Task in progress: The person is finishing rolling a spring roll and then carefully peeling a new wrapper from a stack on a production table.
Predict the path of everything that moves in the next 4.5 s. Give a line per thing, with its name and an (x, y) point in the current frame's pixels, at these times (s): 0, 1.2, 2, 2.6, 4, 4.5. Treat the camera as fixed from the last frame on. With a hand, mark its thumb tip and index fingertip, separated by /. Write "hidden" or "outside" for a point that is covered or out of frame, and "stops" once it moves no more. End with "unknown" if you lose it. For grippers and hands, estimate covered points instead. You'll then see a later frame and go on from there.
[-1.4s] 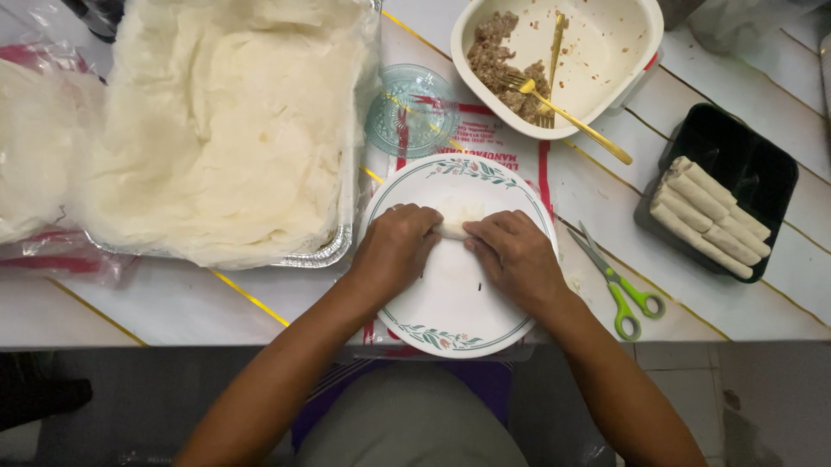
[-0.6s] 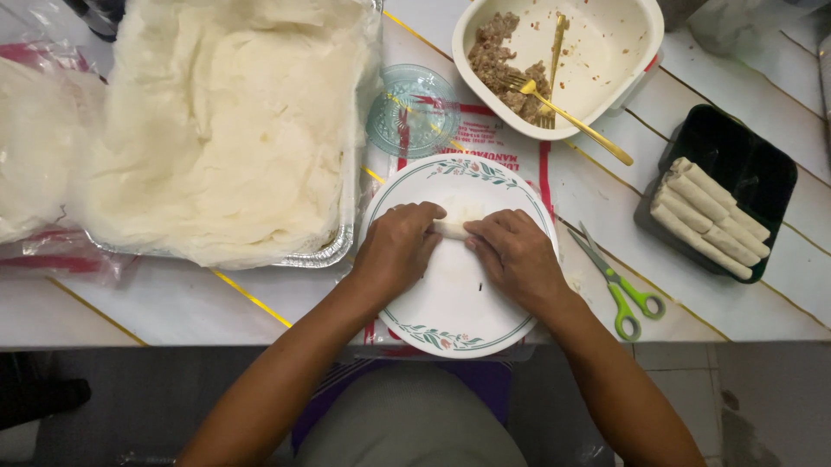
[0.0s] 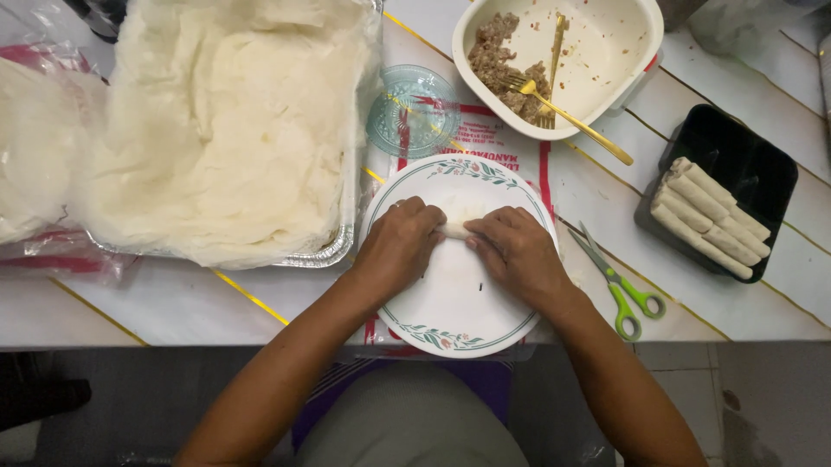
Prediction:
left hand: (432, 231)/(438, 220) (430, 232)/(437, 211) (437, 228)/(444, 217) (436, 228)/(444, 216) (435, 227)/(439, 217) (441, 221)/(453, 208)
right hand: (474, 236)/(467, 223) (478, 231)/(474, 219) (484, 239)/(489, 214) (483, 232)/(484, 213) (478, 234)/(479, 205) (475, 219)/(469, 210)

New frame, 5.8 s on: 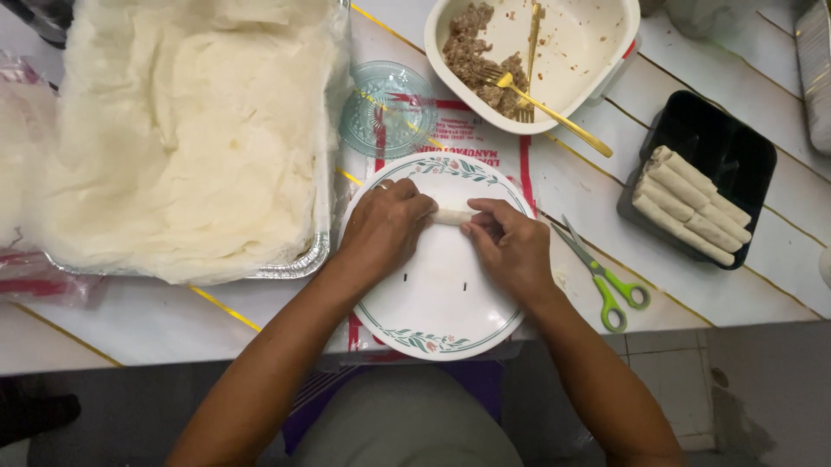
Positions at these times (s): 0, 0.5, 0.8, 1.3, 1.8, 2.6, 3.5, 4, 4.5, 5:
rolled spring roll: (449, 217) (440, 215) (440, 212) (443, 208) (444, 200) (445, 207) (428, 290) (424, 301) (422, 310) (422, 308)
left hand: (422, 215)/(430, 210) (421, 220)/(431, 206) (420, 215)/(429, 204) (422, 209)/(427, 205) (424, 202)/(429, 196) (427, 210)/(435, 202) (422, 295)/(425, 276) (418, 310)/(421, 282) (413, 321)/(416, 295) (426, 326)/(429, 289)
right hand: (471, 223)/(473, 203) (459, 221)/(451, 209) (458, 216)/(449, 205) (457, 214)/(450, 203) (456, 207)/(452, 193) (449, 213)/(445, 196) (433, 308)/(426, 281) (439, 307)/(435, 278) (428, 330)/(440, 282) (431, 316)/(439, 281)

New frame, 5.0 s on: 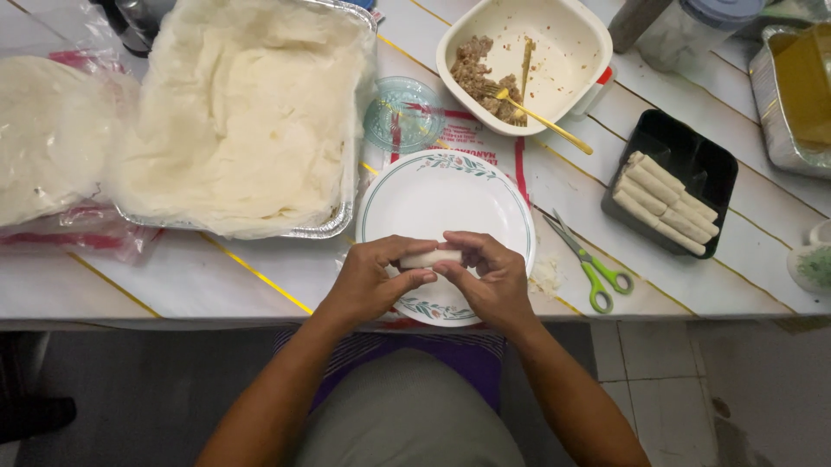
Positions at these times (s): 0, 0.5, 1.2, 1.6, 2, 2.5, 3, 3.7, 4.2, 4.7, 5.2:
rolled spring roll: (431, 258) (424, 254) (423, 260) (422, 258) (421, 259) (416, 263) (426, 272) (426, 280) (416, 267) stops
left hand: (434, 273)/(438, 242) (423, 268)/(424, 248) (427, 271)/(429, 253) (425, 268)/(428, 252) (425, 268)/(428, 252) (418, 270)/(421, 254) (428, 281)/(431, 261) (431, 297)/(433, 265) (422, 281)/(420, 262) stops
right hand: (439, 266)/(446, 236) (456, 264)/(468, 243) (451, 264)/(455, 255) (448, 264)/(454, 251) (447, 264)/(452, 254) (432, 274)/(459, 228) (436, 281)/(439, 263) (443, 274)/(434, 265) (444, 261)/(432, 253) (423, 283)/(431, 266) (421, 278)/(432, 256)

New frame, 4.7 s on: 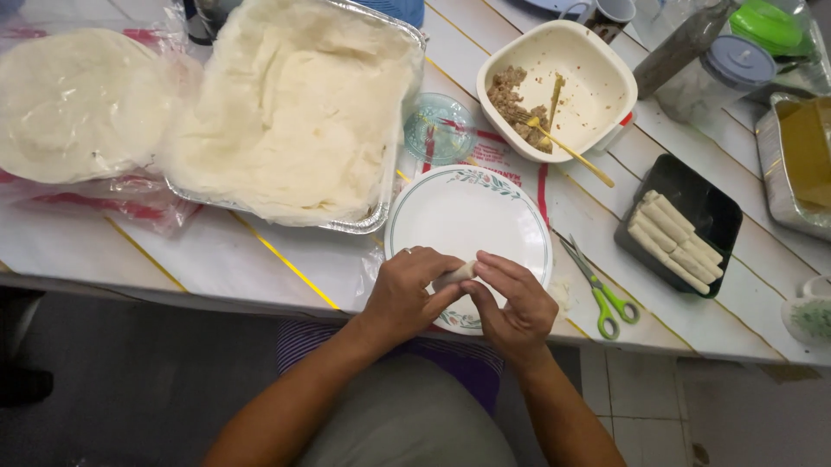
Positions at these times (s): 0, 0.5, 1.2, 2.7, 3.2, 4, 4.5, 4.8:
left hand: (469, 282)/(464, 268) (464, 278)/(463, 263) (454, 276)/(458, 261) (466, 303)/(470, 250) (463, 279)/(465, 264) (464, 285)/(469, 263) (455, 282)/(458, 259) (462, 283)/(468, 262)
right hand: (463, 283)/(475, 268) (461, 279)/(475, 258) (457, 274)/(465, 261) (481, 271)/(485, 257) (472, 281)/(474, 257) (471, 280)/(472, 260) (469, 288)/(475, 263) (469, 290)/(476, 264)

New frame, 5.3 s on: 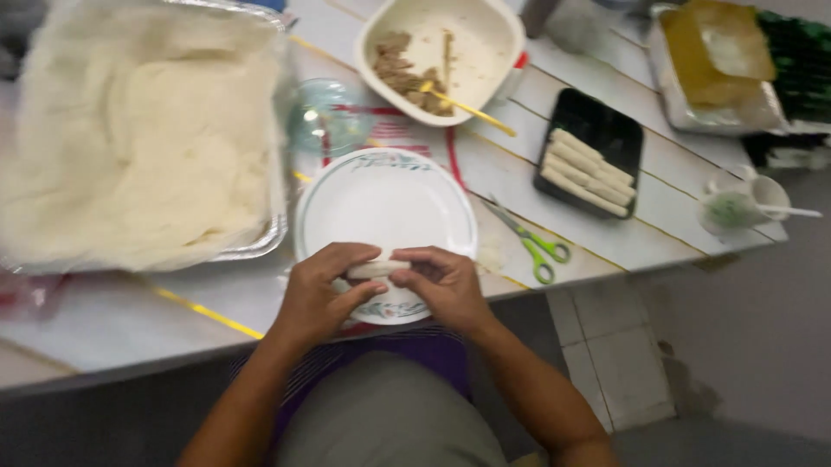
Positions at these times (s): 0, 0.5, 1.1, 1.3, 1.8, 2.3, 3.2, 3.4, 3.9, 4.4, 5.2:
rolled spring roll: (378, 270) (392, 270) (446, 256) (499, 228) (585, 157) (575, 154) (577, 151) (576, 150) (564, 151) (564, 151) hidden
left hand: (384, 285)/(381, 249) (390, 282)/(392, 258) (431, 288)/(419, 224) (424, 288)/(411, 223) (410, 287)/(396, 231) (409, 285)/(396, 232) (402, 288)/(394, 238) (397, 286)/(390, 239) (379, 303)/(374, 253) (207, 272)/(178, 230) outside
right hand: (394, 275)/(395, 250) (405, 282)/(404, 258) (450, 272)/(455, 251) (496, 243)/(504, 226) (585, 169)/(597, 156) (574, 167)/(586, 151) (577, 165)/(580, 157) (578, 167)/(579, 157) (570, 176)/(574, 161) (428, 228)/(430, 208) (423, 257)/(440, 235)

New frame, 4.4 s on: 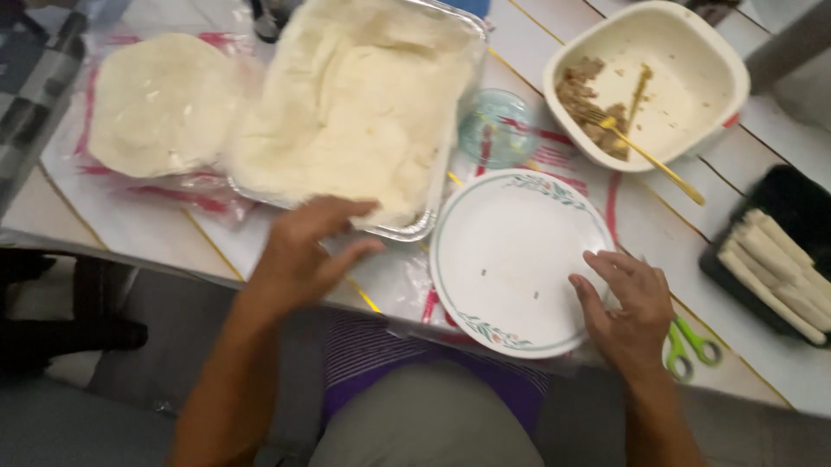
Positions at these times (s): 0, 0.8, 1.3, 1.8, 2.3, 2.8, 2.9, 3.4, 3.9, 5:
left hand: (381, 251)/(374, 208) (233, 130)/(213, 87) (235, 125)/(226, 89) (261, 120)/(251, 83) (373, 53)/(366, 34) (401, 61)/(405, 28) (396, 50)/(399, 35) (394, 44)/(393, 46) (394, 117)/(396, 89) (367, 217)/(369, 211)
right hand: (575, 275)/(588, 257) (555, 298)/(582, 284) (562, 300)/(594, 290) (561, 296)/(590, 286) (563, 298)/(591, 286) (572, 298)/(598, 287) (572, 297)/(597, 286) stops

